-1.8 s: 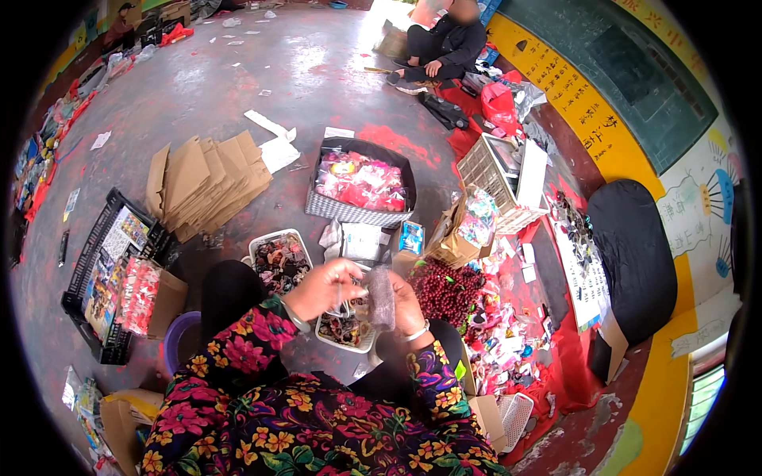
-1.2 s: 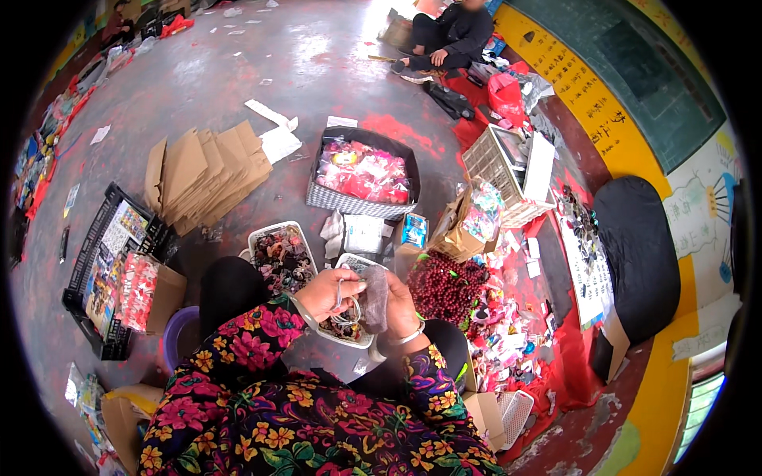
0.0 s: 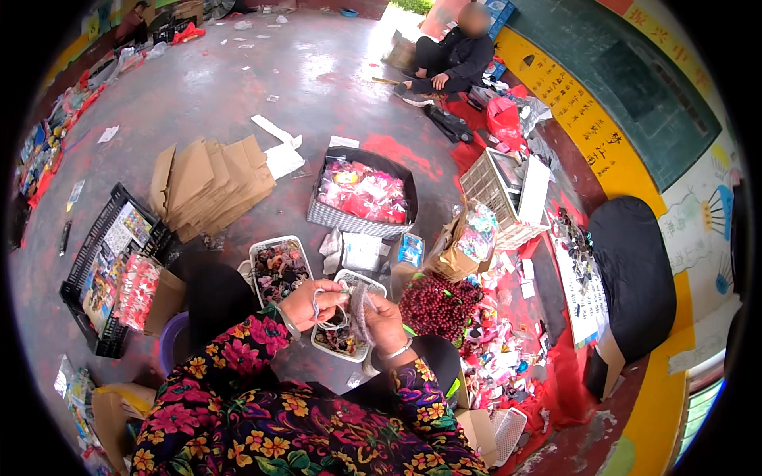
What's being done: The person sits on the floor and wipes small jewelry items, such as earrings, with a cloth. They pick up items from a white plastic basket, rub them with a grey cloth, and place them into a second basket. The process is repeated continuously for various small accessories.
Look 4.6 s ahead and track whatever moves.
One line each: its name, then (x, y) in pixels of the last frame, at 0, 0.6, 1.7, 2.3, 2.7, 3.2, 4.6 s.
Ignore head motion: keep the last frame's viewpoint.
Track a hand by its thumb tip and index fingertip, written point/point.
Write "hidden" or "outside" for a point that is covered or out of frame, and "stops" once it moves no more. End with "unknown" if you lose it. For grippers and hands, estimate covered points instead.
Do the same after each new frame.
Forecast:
grey-mauve cloth: (361, 312) (363, 307) (399, 297) (359, 303) (374, 302) (377, 307) (367, 313)
bunch of beaded elastic hair ties: (330, 307) (339, 306) (339, 288) (340, 298) (351, 301) (345, 300) (342, 302)
left hand: (341, 297)/(344, 299) (355, 301)/(357, 305) (347, 273)/(353, 275) (355, 279)/(360, 278) (364, 293)/(365, 291) (353, 285)/(356, 285) (357, 293)/(359, 292)
right hand: (358, 306)/(353, 293) (367, 294)/(362, 289) (421, 283)/(405, 271) (360, 292)/(361, 273) (378, 285)/(371, 280) (387, 284)/(376, 276) (368, 298)/(369, 284)

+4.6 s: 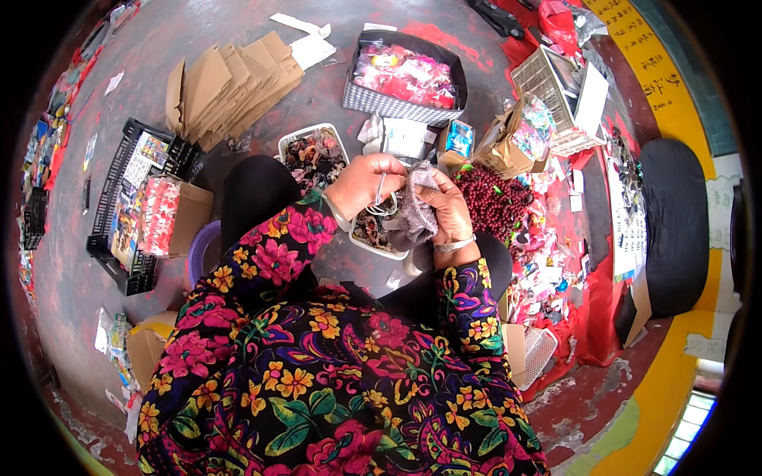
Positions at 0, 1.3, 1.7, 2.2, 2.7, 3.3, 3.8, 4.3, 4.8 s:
grey-mauve cloth: (416, 205) (439, 201) (388, 202) (429, 204) (422, 201) (419, 199) (418, 201) (430, 202) (415, 204)
bunch of beaded elastic hair ties: (386, 192) (374, 162) (371, 173) (402, 172) (402, 179) (395, 178) (401, 181) (390, 175) (395, 189)
left hand: (404, 180)/(407, 179) (371, 136)/(397, 137) (368, 141)/(398, 145) (380, 148)/(393, 143) (403, 168)/(410, 175) (397, 166)/(403, 166) (411, 183)/(415, 184) (390, 160)/(396, 161) (406, 190)/(408, 192)
right hand: (418, 187)/(419, 170) (453, 184)/(433, 173) (385, 191)/(384, 179) (441, 185)/(433, 163) (431, 180)/(419, 173) (425, 180)/(418, 170) (431, 179)/(419, 174) (448, 176)/(431, 170) (425, 184)/(412, 179)

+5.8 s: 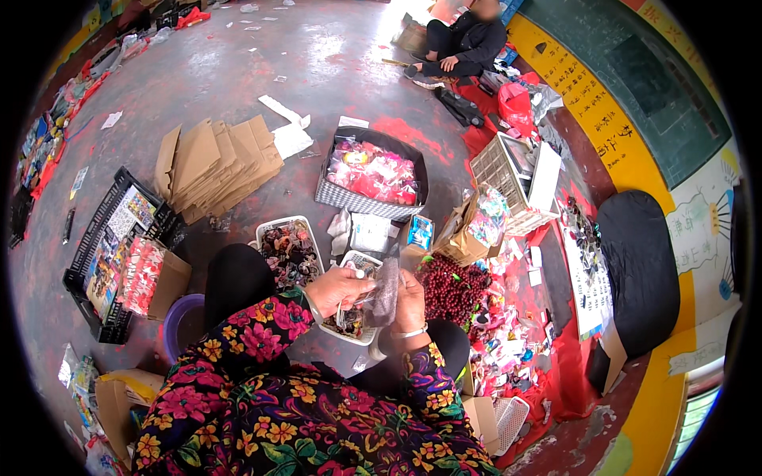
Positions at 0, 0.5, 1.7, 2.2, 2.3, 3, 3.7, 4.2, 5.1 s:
bunch of beaded elastic hair ties: (354, 289) (354, 291) (357, 284) (357, 284) (357, 284) (351, 293) (354, 283) (303, 254) (80, 154)
left hand: (370, 283)/(368, 288) (369, 284)/(367, 292) (365, 292)/(362, 298) (361, 292)/(360, 298) (359, 293)/(357, 299) (364, 291)/(365, 298) (363, 286)/(360, 294) (313, 248)/(324, 249) (74, 123)/(85, 113)
right hand: (393, 274)/(386, 273) (389, 276)/(380, 272) (371, 285)/(368, 280) (370, 292)/(367, 278) (370, 293)/(366, 278) (386, 275)/(381, 281) (374, 283)/(371, 277) (406, 269)/(395, 266) (399, 271)/(386, 266)

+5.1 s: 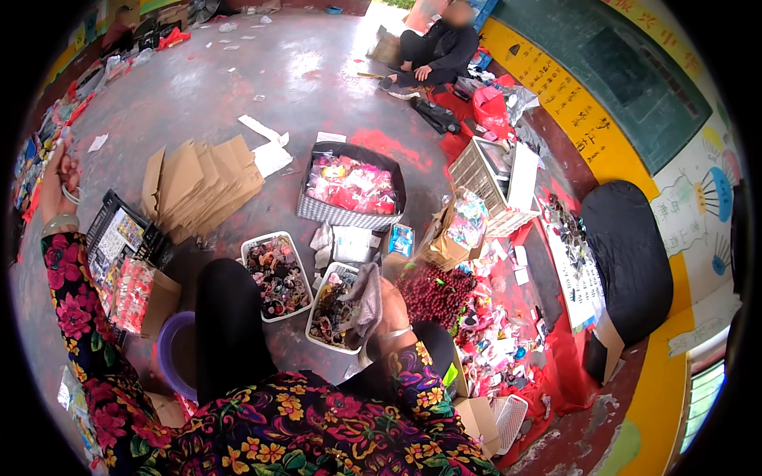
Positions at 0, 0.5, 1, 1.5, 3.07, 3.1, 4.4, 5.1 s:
grey-mauve cloth: (364, 303) (360, 301) (356, 309) (345, 306) (353, 311) (352, 311) (399, 282) (411, 284)
bunch of beaded elastic hair ties: (68, 176) (189, 202) (335, 281) (328, 288) (329, 291) (327, 290) (108, 157) (309, 281)
left hand: (61, 145)/(71, 136) (204, 174)/(217, 180) (338, 283)/(341, 294) (330, 294)/(331, 300) (337, 296)/(338, 298) (336, 295)/(338, 296) (89, 133)/(103, 112) (317, 277)/(320, 278)
right hand: (375, 277)/(362, 273) (370, 275)/(356, 270) (358, 287)/(349, 278) (340, 299)/(342, 286) (357, 284)/(346, 285) (358, 284)/(347, 284) (404, 270)/(389, 260) (436, 269)/(414, 250)

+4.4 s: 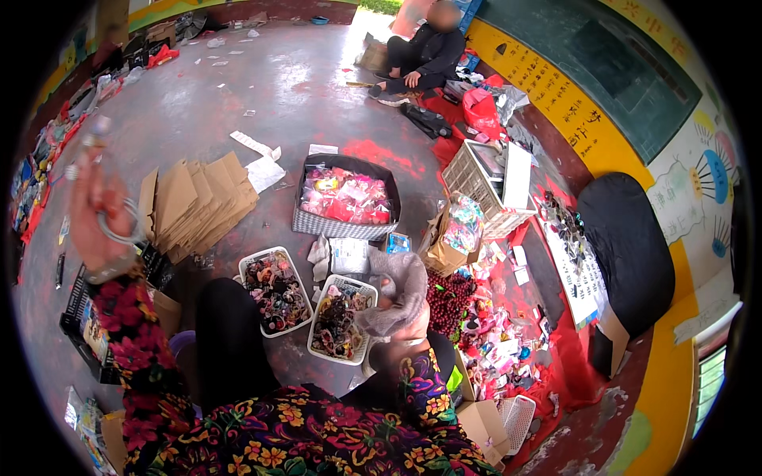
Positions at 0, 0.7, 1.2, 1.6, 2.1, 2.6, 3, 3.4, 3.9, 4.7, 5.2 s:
grey-mauve cloth: (399, 293) (412, 293) (358, 315) (341, 314) (347, 346) (389, 307) (367, 311) (354, 318) (363, 325) (357, 326) (369, 316)
bunch of beaded elastic hair ties: (107, 184) (311, 296) (321, 313) (305, 293) (333, 293) (311, 302) (325, 324) (319, 331) (319, 318) (317, 331) (321, 318)
left hand: (88, 163)/(100, 142) (318, 291)/(321, 292) (336, 301)/(333, 296) (328, 281)/(313, 277) (350, 293)/(343, 290) (324, 284)/(330, 288) (334, 302)/(341, 310) (335, 311)/(335, 320) (321, 292)/(325, 300) (333, 317)/(333, 320) (326, 299)/(327, 301)
right hand: (404, 280)/(388, 271) (436, 278)/(413, 260) (375, 300)/(346, 281) (368, 311)/(348, 299) (331, 338)/(323, 313) (371, 291)/(371, 284) (340, 314)/(341, 308) (338, 310)/(328, 291) (341, 315)/(332, 302) (336, 310)/(327, 300) (368, 286)/(353, 290)

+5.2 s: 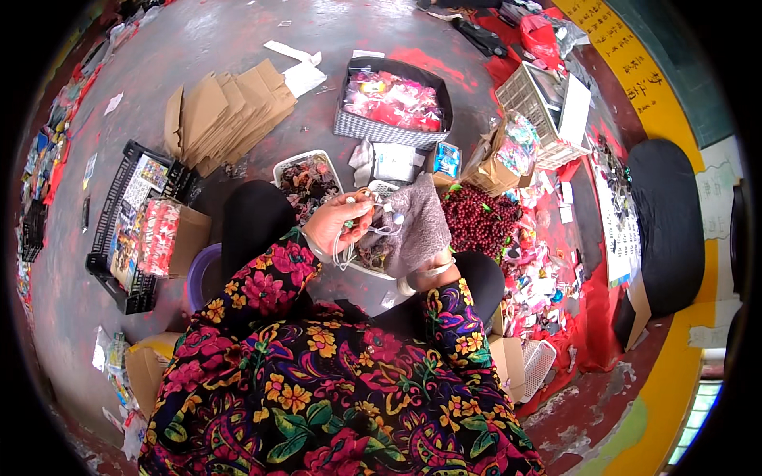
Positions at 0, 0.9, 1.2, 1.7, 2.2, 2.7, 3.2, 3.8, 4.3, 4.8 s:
grey-mauve cloth: (414, 224) (408, 228) (409, 236) (425, 224) (396, 228) (413, 224) (419, 225) (412, 230) (401, 228) (406, 234)
bunch of beaded elastic hair ties: (360, 224) (357, 232) (363, 236) (363, 236) (369, 250) (375, 241) (365, 230) (363, 230) (363, 234) (371, 254)
left hand: (367, 201)/(369, 204) (374, 214)/(374, 217) (375, 223)/(376, 227) (371, 220)/(385, 223) (380, 242)/(383, 250) (374, 220)/(384, 223) (361, 205)/(371, 199) (368, 208)/(374, 209) (368, 205)/(373, 208) (387, 233)/(381, 247)
right hand: (416, 189)/(399, 194) (398, 206)/(387, 200) (400, 205)/(389, 199) (431, 183)/(414, 199) (378, 227)/(373, 204) (406, 196)/(394, 192) (406, 200)/(401, 187) (413, 203)/(401, 196) (387, 209)/(379, 198) (399, 213)/(392, 210)

